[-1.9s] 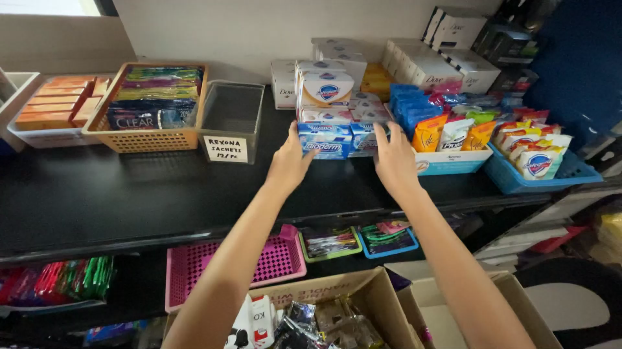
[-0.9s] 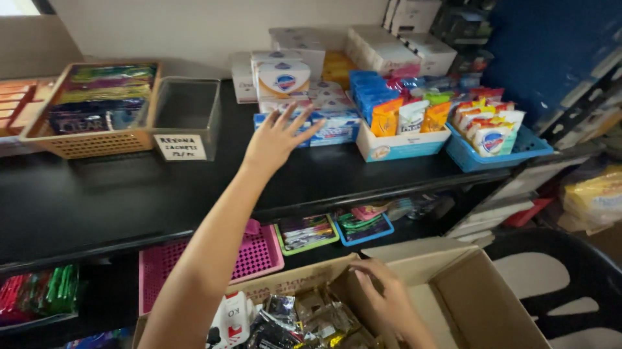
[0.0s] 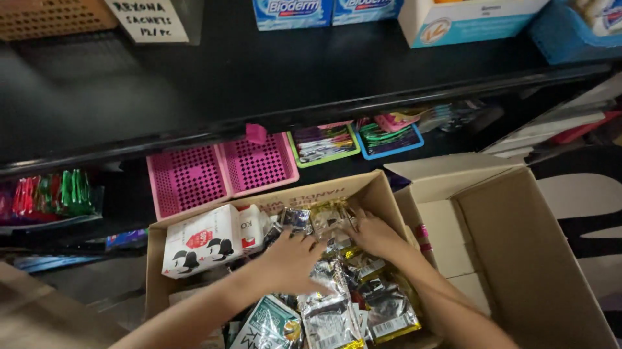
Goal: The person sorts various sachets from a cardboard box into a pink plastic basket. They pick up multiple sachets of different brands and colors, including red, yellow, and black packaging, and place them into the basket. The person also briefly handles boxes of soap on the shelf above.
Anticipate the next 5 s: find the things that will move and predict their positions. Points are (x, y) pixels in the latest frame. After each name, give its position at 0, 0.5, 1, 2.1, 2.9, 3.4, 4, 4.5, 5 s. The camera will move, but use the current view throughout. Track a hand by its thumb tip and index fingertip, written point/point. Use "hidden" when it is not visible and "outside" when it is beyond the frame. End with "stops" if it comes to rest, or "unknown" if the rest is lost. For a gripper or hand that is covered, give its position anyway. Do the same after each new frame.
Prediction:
silver and gold sachet bunch: (331, 225) (339, 227) (455, 164) (364, 188) (277, 221) (292, 215) (337, 237) (298, 219) hidden
left hand: (336, 285)/(329, 230) (317, 326)/(322, 279) (317, 328)/(319, 286) (302, 309)/(300, 282) (338, 298)/(345, 273) (331, 233)/(330, 244) (331, 253)/(331, 232) outside outside
right hand: (343, 226)/(359, 208) (346, 235)/(341, 216) (456, 195)/(460, 165) (381, 203)/(372, 183) (297, 244)/(286, 225) (304, 268)/(300, 258) (330, 214)/(319, 195) (324, 154)/(312, 141) (323, 181)/(315, 177)

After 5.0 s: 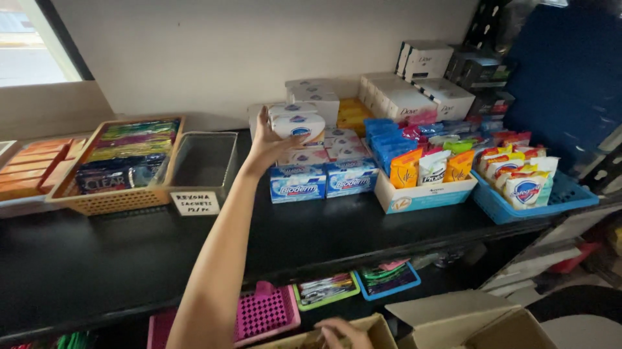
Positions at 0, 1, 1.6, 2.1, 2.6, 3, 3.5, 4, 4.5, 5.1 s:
blue Bioderm soap pack: (351, 178) (351, 178) (351, 178) (351, 178) (349, 180) (352, 191) (363, 202) stops
white and beige Safeguard soap pack: (296, 125) (257, 93) (307, 127) (307, 126) (310, 129) (309, 125) (312, 131) (309, 129) stops
pink Safeguard soap pack: (345, 146) (345, 146) (345, 146) (345, 146) (345, 146) (345, 146) (351, 156) (352, 148) (348, 125) (345, 122)
left hand: (302, 138)/(267, 105) (264, 100)/(233, 95) (310, 138)/(279, 111) (310, 139)/(280, 111) (291, 130)/(282, 109) (311, 156)/(314, 139) (301, 144)/(310, 123) (296, 144)/(307, 121) (298, 145)/(299, 115) (306, 142)/(285, 124)
right hand: (326, 329)/(318, 325) (322, 337)/(317, 334) (321, 339)/(319, 336) (323, 340)/(317, 335) (353, 172)/(352, 157) (360, 209)/(352, 178) (361, 177)/(349, 151) (363, 152)/(364, 123) (356, 124)/(344, 102) (351, 130)/(344, 104)

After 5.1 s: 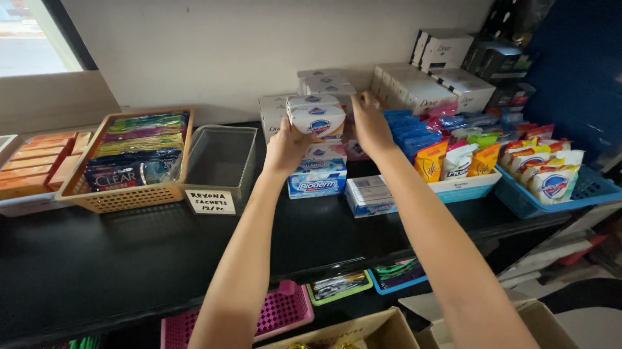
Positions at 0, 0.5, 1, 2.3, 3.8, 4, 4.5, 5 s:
blue Bioderm soap pack: (317, 179) (317, 179) (317, 179) (318, 179) (328, 188) (329, 188) (349, 184) (365, 134)
blue Bioderm soap pack: (371, 196) (369, 188) (378, 177) (366, 175) (369, 165) stops
left hand: (315, 135)/(292, 116) (295, 112)/(278, 97) (291, 113)/(276, 95) (348, 184)/(349, 156) (317, 202)/(315, 168) (315, 205)/(310, 170) (343, 197)/(331, 165) (314, 179)/(285, 154)
right hand: (360, 121)/(353, 94) (387, 203)/(364, 168) (382, 172)/(367, 163) (380, 179)/(363, 155) (348, 201)/(336, 168) (343, 204)/(335, 171) (356, 193)/(344, 165) (368, 134)/(354, 113)

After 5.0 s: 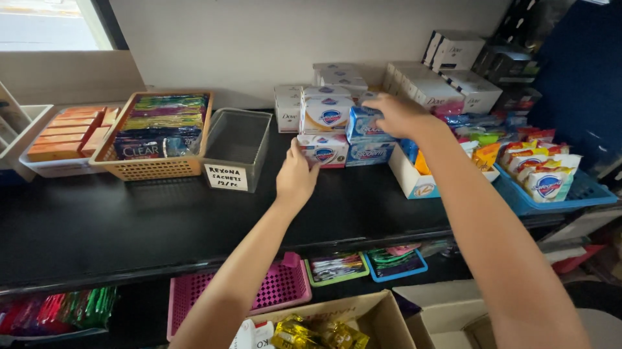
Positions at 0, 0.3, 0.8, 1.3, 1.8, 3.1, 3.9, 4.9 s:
left hand: (319, 164)/(293, 138) (322, 158)/(297, 137) (325, 159)/(298, 140) (332, 161)/(290, 128) (324, 154)/(299, 115) outside outside outside
right hand: (376, 125)/(363, 103) (378, 125)/(360, 102) (371, 126)/(363, 104) (381, 136)/(378, 98) (370, 133)/(368, 97) outside outside outside

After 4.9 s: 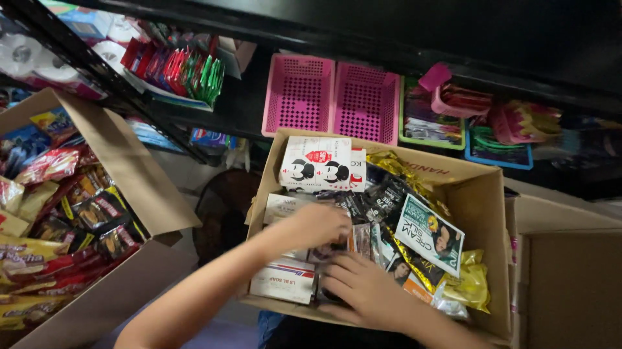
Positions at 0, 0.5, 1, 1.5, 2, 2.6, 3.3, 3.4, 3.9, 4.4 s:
green Cream Silk sachet: (429, 234) (429, 234) (429, 234) (429, 234) (429, 234) (429, 234) (377, 238) (402, 249) (480, 232) (466, 225)
orange and white Cream Silk sachet strip: (374, 247) (398, 200) (407, 205) (421, 212) (444, 225) (502, 195) stops
black and gold Vitakeratin sachet: hidden hidden (396, 222) (412, 225) (345, 246) (368, 278) (372, 286) stops
black and gold Vitakeratin sachet: hidden hidden hidden hidden hidden (461, 213) (451, 231) (448, 236) (437, 254) (531, 233)
pink and white Cream Silk sachet: hidden (398, 290) (398, 304) stops
left hand: (337, 238)/(338, 233) (317, 246)/(328, 209) (384, 249)/(371, 200) (400, 243)/(394, 208) (312, 251)/(326, 224) (337, 269)/(346, 252) (380, 246)/(390, 229) (402, 249)/(408, 221) unknown
right hand: (326, 305)/(324, 280) (391, 267)/(382, 231) (464, 243)/(480, 225) (487, 243)/(502, 226) (416, 272)/(411, 237) (473, 233)/(476, 209) (397, 285)/(420, 232) (415, 256)/(432, 221) (514, 227)/(505, 221) (506, 228)/(512, 228)

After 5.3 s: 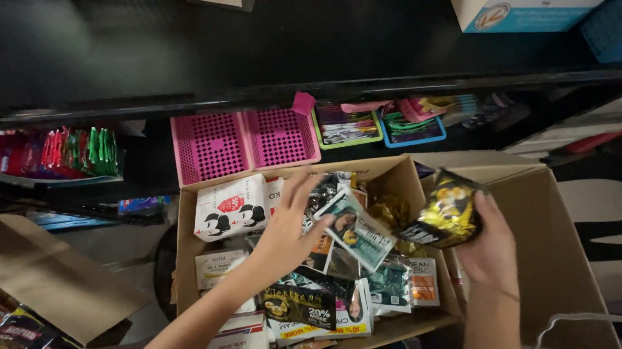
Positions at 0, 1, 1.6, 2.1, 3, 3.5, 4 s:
green Cream Silk sachet: (356, 229) (272, 291) stops
black and gold Vitakeratin sachet: (445, 211) (222, 280) (206, 281) stops
black and gold Vitakeratin sachet: hidden (363, 220) (335, 240) (211, 297) (212, 272) stops
black and gold Vitakeratin sachet strip: hidden (321, 268) (321, 268) (321, 268) (332, 256) (379, 236) (410, 244)
left hand: (331, 220)/(320, 175) (220, 281)/(197, 245) (311, 292)/(296, 237) (210, 289)/(205, 278) (299, 268)/(301, 241) (339, 243)/(311, 193) (335, 232)/(347, 242)
right hand: (480, 192)/(463, 184) (380, 236)/(389, 220) (359, 262)/(348, 240) (379, 232)/(392, 203) (343, 268)/(352, 241) (403, 236)/(404, 218) (448, 241)/(442, 217)

